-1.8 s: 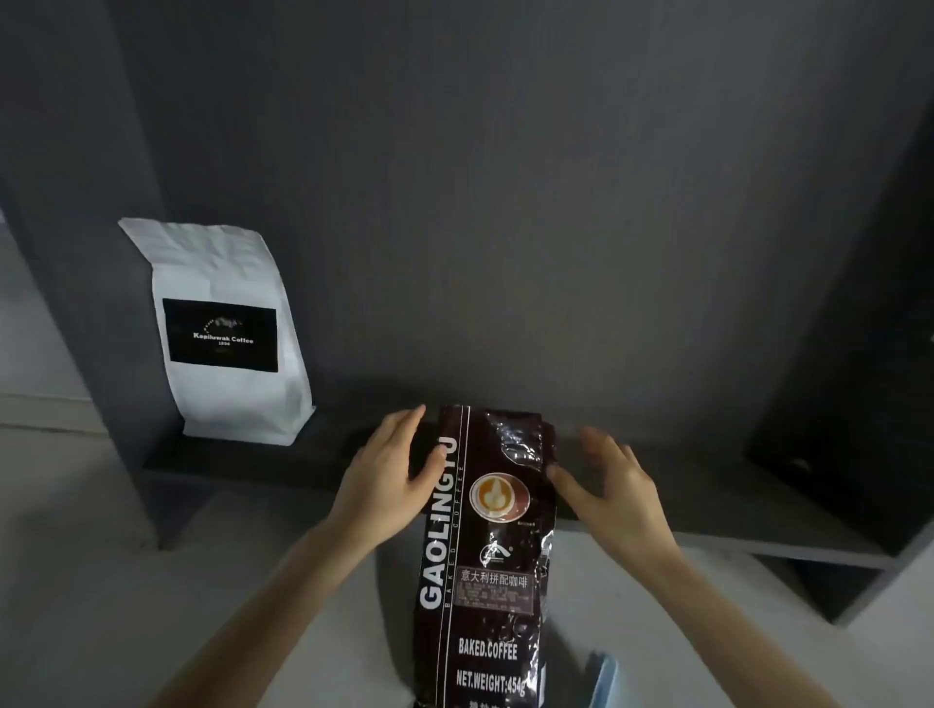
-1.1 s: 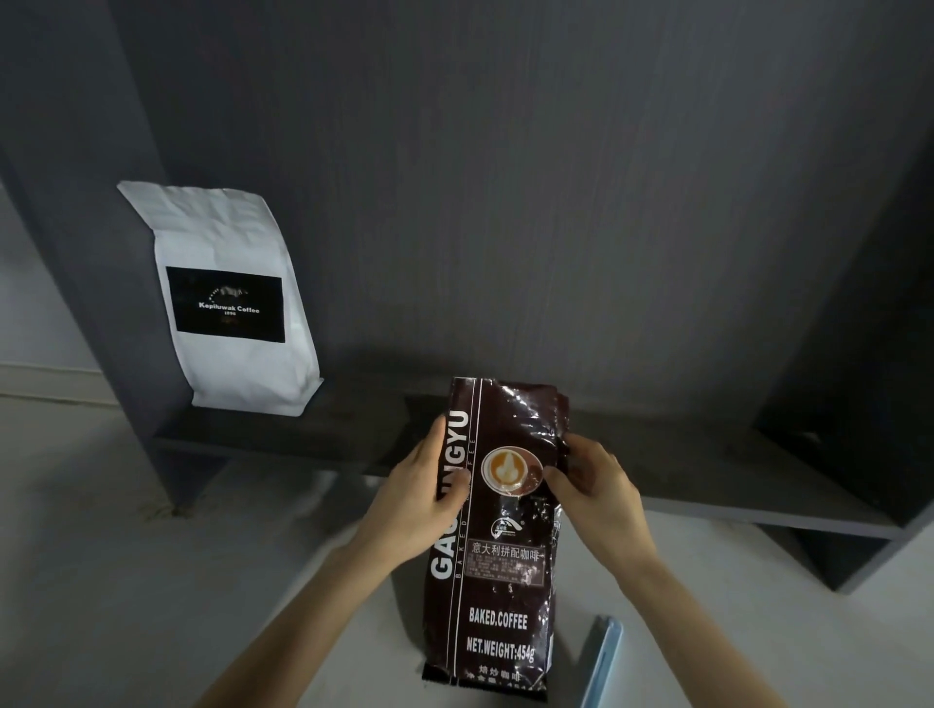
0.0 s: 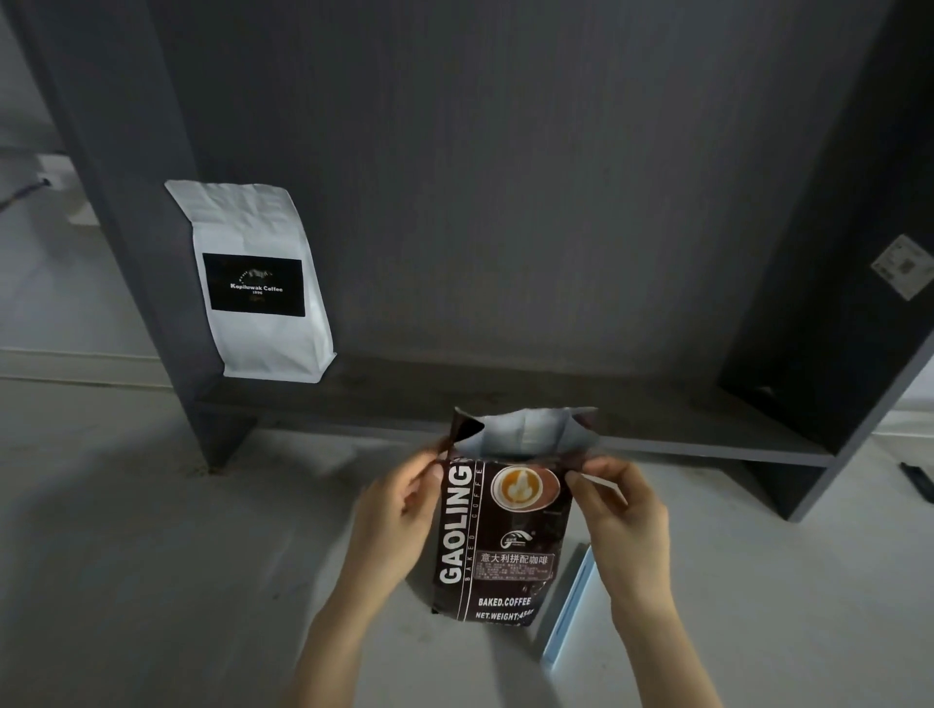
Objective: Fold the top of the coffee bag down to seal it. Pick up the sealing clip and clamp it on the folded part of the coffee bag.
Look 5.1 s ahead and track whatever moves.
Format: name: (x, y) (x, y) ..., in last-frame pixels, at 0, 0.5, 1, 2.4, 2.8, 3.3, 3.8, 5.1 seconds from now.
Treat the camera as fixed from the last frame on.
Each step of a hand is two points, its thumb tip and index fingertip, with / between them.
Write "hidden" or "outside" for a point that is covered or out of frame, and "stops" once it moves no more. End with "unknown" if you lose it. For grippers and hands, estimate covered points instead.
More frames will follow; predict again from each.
dark brown coffee bag: (505, 534) (503, 548) (502, 555) (502, 542) (502, 549) (493, 547) (491, 543) (490, 508)
light blue sealing clip: (569, 606) (569, 606) (569, 606) (569, 606) (569, 606) (569, 606) (569, 606) (603, 556)
left hand: (441, 467)/(459, 445) (430, 464)/(464, 456) (455, 480)/(470, 477) (461, 512)/(469, 481) (458, 513)/(467, 486) (451, 510)/(449, 481) (448, 503)/(448, 474) (452, 467)/(457, 448)
right hand: (571, 471)/(577, 474) (571, 481)/(566, 474) (576, 473)/(560, 468) (557, 499)/(558, 481) (552, 512)/(553, 506) (553, 509)/(547, 497) (581, 601)/(561, 560) (597, 557)/(589, 538)

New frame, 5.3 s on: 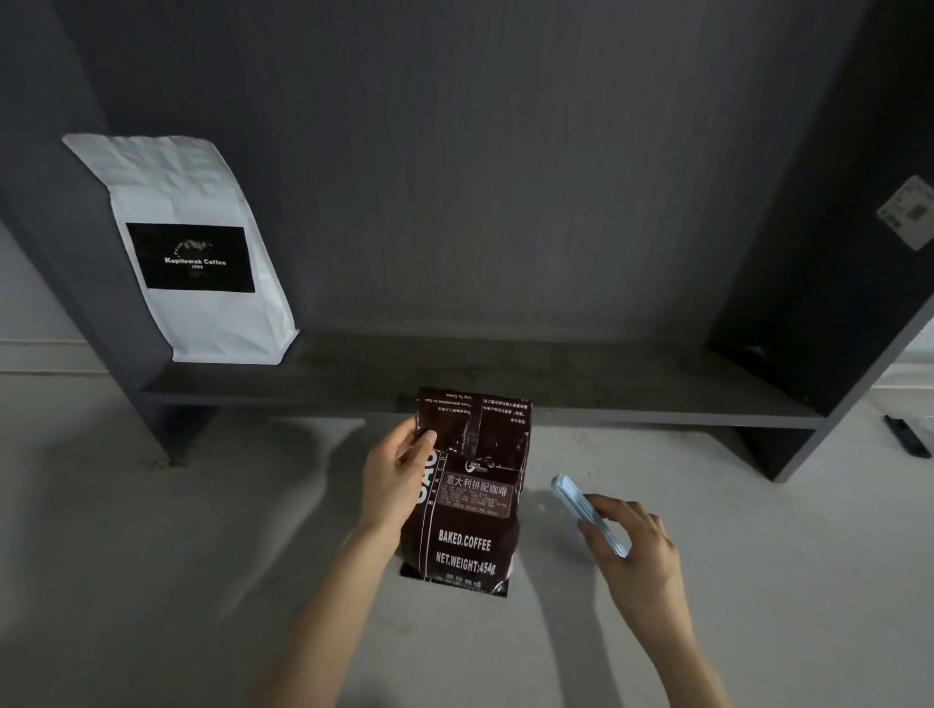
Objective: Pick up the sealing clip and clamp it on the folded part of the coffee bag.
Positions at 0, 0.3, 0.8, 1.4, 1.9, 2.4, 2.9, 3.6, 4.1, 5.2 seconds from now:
light blue sealing clip: (590, 515) (587, 516) (566, 505) (464, 549) (511, 537) (498, 591) (463, 555) (432, 525) (444, 510) (539, 359)
left hand: (433, 432)/(434, 414) (425, 427)/(412, 416) (394, 418)/(370, 397) (466, 488)/(472, 478) (451, 522)/(456, 517) (506, 522)/(515, 491) (459, 488)/(473, 487) (353, 469)/(356, 463) (357, 470)/(366, 462) (429, 390)/(430, 367)
right hand: (583, 525)/(576, 504) (582, 529)/(575, 508) (566, 517)/(557, 500) (493, 549)/(483, 531) (543, 498)/(544, 477) (488, 545)/(481, 525) (472, 533)/(464, 503) (494, 545)/(484, 537) (522, 536)/(496, 519) (604, 417)/(585, 413)

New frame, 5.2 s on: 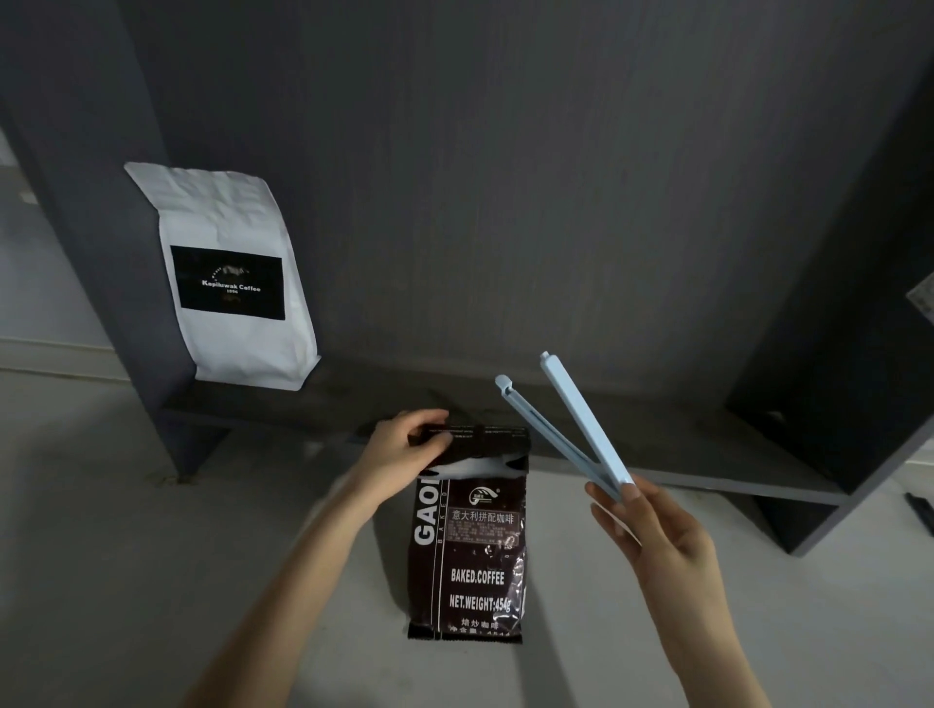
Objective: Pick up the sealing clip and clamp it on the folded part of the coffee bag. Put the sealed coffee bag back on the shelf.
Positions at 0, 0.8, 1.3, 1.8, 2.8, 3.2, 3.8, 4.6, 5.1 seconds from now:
dark brown coffee bag: (470, 531) (480, 613) (478, 618) (478, 620) (482, 632) (483, 632) (481, 634) (477, 575) (422, 502)
light blue sealing clip: (575, 428) (532, 517) (493, 526) (491, 527) (493, 539) (492, 541) (488, 542) (481, 475) (433, 392)
left hand: (448, 433)/(450, 408) (443, 544)/(439, 493) (444, 547)/(447, 511) (441, 550)/(448, 523) (424, 535)/(435, 507) (425, 531)/(427, 519) (422, 536)/(424, 518) (427, 587)/(415, 521) (379, 505)/(358, 441)
right hand: (628, 481)/(609, 476) (597, 554)/(593, 526) (564, 543)/(561, 515) (561, 545)/(560, 518) (568, 549)/(568, 533) (568, 555)/(568, 539) (562, 557)/(564, 522) (538, 595)/(523, 561) (498, 508)/(481, 482)

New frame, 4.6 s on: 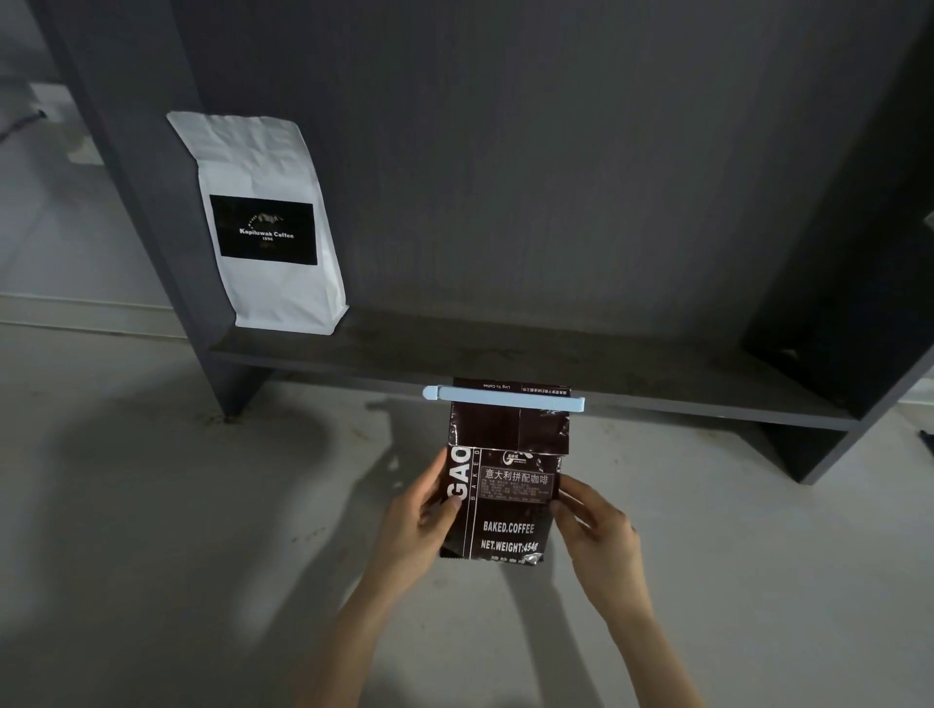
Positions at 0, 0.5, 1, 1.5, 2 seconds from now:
dark brown coffee bag: (505, 474) (463, 400) (401, 258) (399, 270) (397, 268)
light blue sealing clip: (505, 399) (461, 316) (396, 167) (394, 200) (392, 197)
left hand: (458, 497)/(446, 438) (414, 420)/(395, 359) (352, 277)/(331, 219) (358, 289)/(352, 263) (359, 289)/(356, 274)
right hand: (559, 502)/(545, 473) (523, 419)/(507, 397) (467, 266)/(442, 245) (447, 298)/(427, 267) (424, 304)/(424, 261)

